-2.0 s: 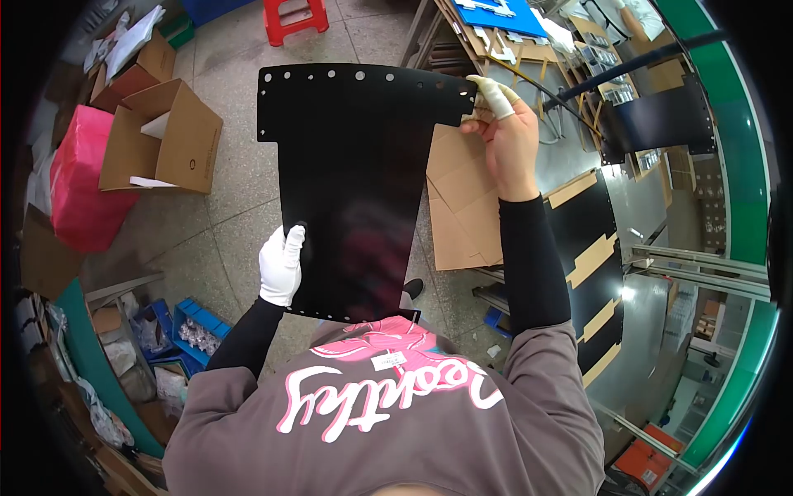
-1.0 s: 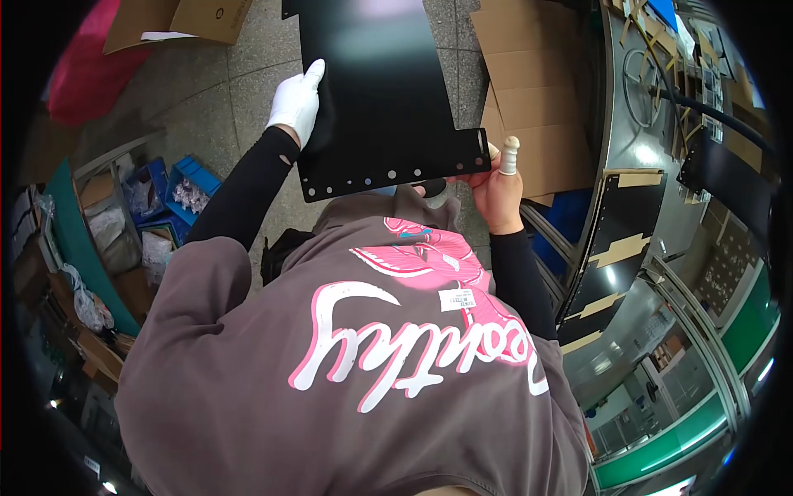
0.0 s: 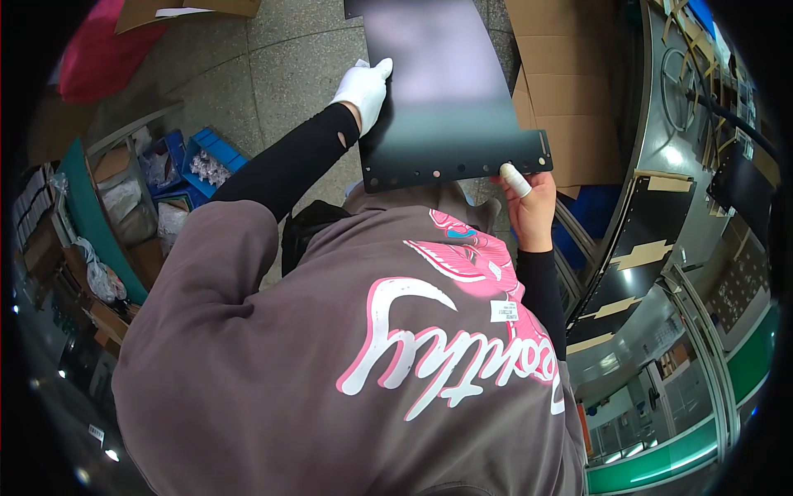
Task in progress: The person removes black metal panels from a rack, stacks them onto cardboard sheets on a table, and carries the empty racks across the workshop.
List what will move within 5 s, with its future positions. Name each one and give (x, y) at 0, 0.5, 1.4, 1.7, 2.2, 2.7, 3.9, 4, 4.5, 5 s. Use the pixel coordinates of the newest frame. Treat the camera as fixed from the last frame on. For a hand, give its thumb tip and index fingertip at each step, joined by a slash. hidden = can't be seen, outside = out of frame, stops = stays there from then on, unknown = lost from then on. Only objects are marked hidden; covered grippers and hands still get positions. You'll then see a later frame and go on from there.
black perforated metal panel: (442, 81) (449, 101) (403, 82) (367, 139) (410, 156) (403, 145) (342, 120) (331, 117) (345, 78) (395, 77)
large brown cardboard sheet: (567, 93) (567, 93) (567, 93) (567, 93) (567, 93) (554, 120) (548, 89) (536, 108) (534, 176) (573, 262)
left hand: (389, 66)/(378, 74) (420, 80)/(417, 92) (367, 79)/(368, 89) (343, 135)/(335, 131) (381, 149)/(377, 164) (378, 144)/(371, 159) (295, 149)/(304, 136) (296, 130)/(306, 132) (312, 88)/(323, 95) (351, 84)/(359, 83)
right hand: (509, 169)/(514, 153) (531, 166)/(530, 153) (478, 184)/(477, 175) (540, 202)/(538, 201) (543, 178)/(535, 182) (543, 177)/(537, 182) (549, 209)/(551, 206) (533, 221)/(534, 216) (546, 309)/(552, 296) (535, 398)/(537, 391)

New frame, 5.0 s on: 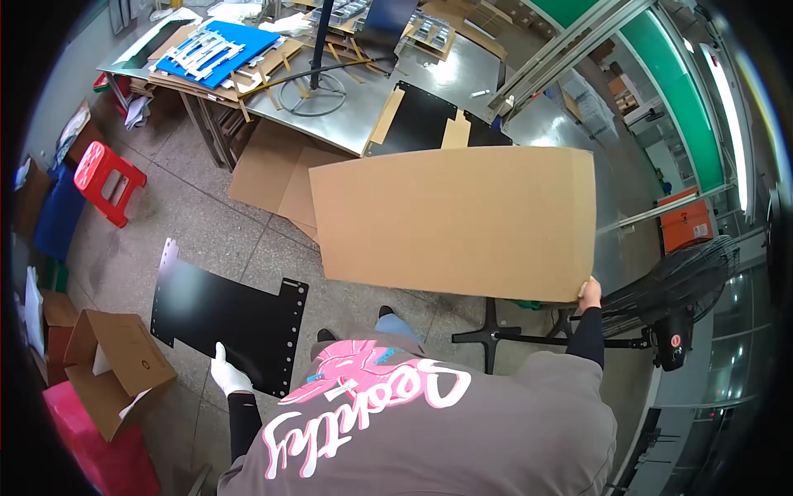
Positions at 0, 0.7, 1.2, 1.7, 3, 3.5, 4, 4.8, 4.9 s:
black perforated metal panel: (227, 320) (261, 227) (444, 135) (449, 131) (437, 122) (433, 115) (433, 118) stops
large brown cardboard sheet: (458, 221) (475, 173) (461, 204) (463, 190) (477, 158) stops
left hand: (216, 344)/(223, 340) (262, 263)/(265, 271) (414, 142)/(400, 150) (427, 123)/(408, 128) (407, 168)/(409, 144) (414, 152)/(416, 130) unknown
right hand: (585, 275)/(578, 273) (604, 235)/(599, 235) (568, 254)/(563, 256) (558, 259)/(556, 263) (451, 162)/(460, 146) (421, 105)/(429, 96) unknown

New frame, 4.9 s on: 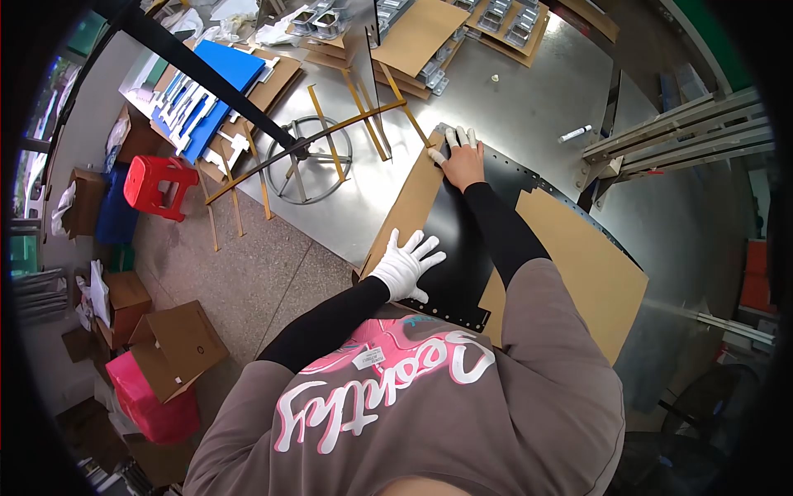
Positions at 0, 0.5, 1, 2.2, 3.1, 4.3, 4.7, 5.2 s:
black perforated metal panel: (463, 233) (465, 235) (470, 236) (441, 221) (373, 270) stops
black perforated metal panel: (372, 50) (372, 50) (372, 50) hidden outside (412, 7) outside (403, 0)
right hand: (435, 153)/(449, 131) (438, 158)/(450, 133) (434, 190)/(447, 159) (433, 300)/(460, 256) (360, 36)/(378, 35) (343, 5)/(380, 7) outside outside

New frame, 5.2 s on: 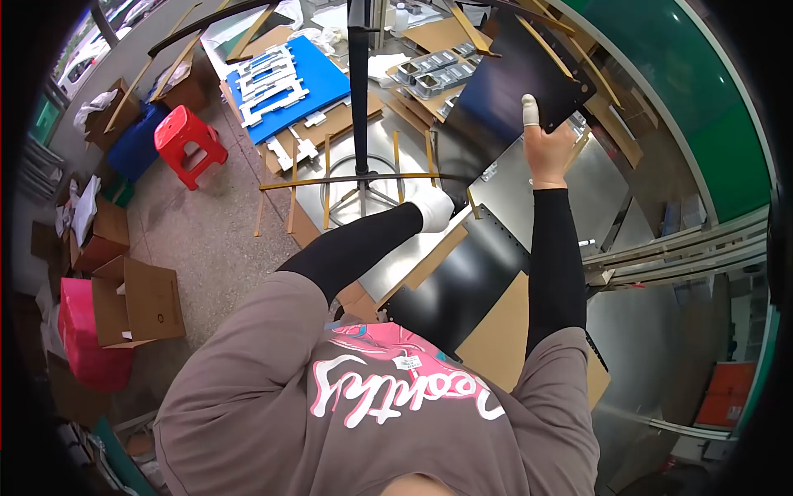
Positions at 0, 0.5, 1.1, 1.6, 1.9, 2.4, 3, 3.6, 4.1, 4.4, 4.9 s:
black perforated metal panel: (502, 99) (509, 109) (524, 132) (539, 168) (568, 245) (561, 384) (517, 382) (551, 394) (579, 389) (605, 386) (608, 406)
left hand: (441, 214)/(441, 213) (435, 221)/(432, 216) (435, 230)/(433, 212) (443, 241)/(445, 212) (445, 243)/(438, 206) (453, 329)/(459, 325) (463, 308)/(458, 317) (499, 338)/(495, 345) (506, 350)/(502, 346) (560, 378)/(567, 347) (566, 383)/(552, 376)
right hand: (528, 98)/(532, 105) (531, 98)/(535, 108) (549, 143)/(554, 146) (557, 199)/(569, 192) (594, 290)/(619, 282) (647, 416)/(646, 391) (607, 405)/(610, 398) (637, 392)/(639, 387) (644, 390)/(647, 384) (646, 396)/(654, 390) (639, 424)/(644, 418)

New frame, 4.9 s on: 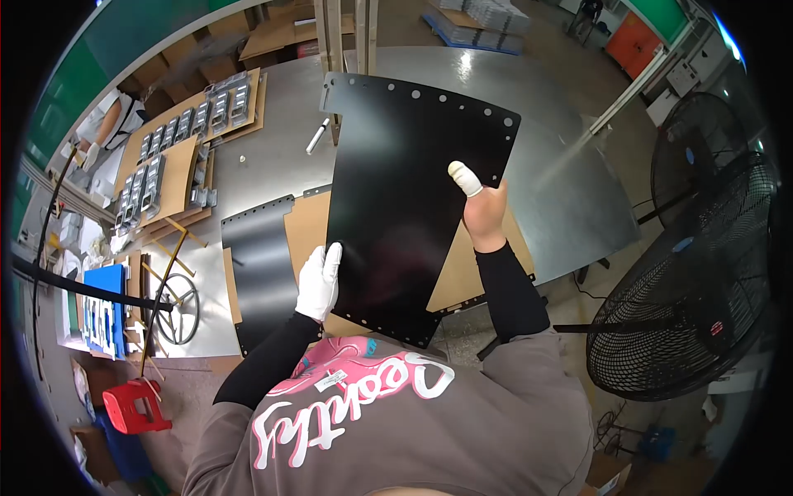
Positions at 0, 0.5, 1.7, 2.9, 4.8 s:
black perforated metal panel: (403, 205) (410, 187) (363, 233) (346, 264) (305, 339)
left hand: (338, 247)/(334, 255) (334, 219)/(332, 234) (328, 244)/(338, 264) (302, 409)/(300, 408) unknown
right hand: (457, 167)/(459, 155) (471, 166)/(459, 172) (422, 235)/(405, 232) (375, 277)/(377, 256) unknown

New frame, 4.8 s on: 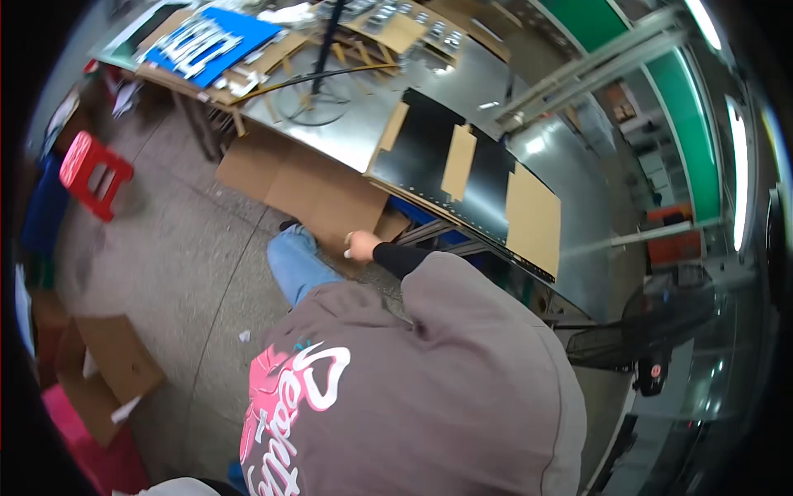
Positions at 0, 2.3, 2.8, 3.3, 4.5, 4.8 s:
metal hanging rack with pegs: (328, 37) hidden outside outside (632, 433) (643, 427)

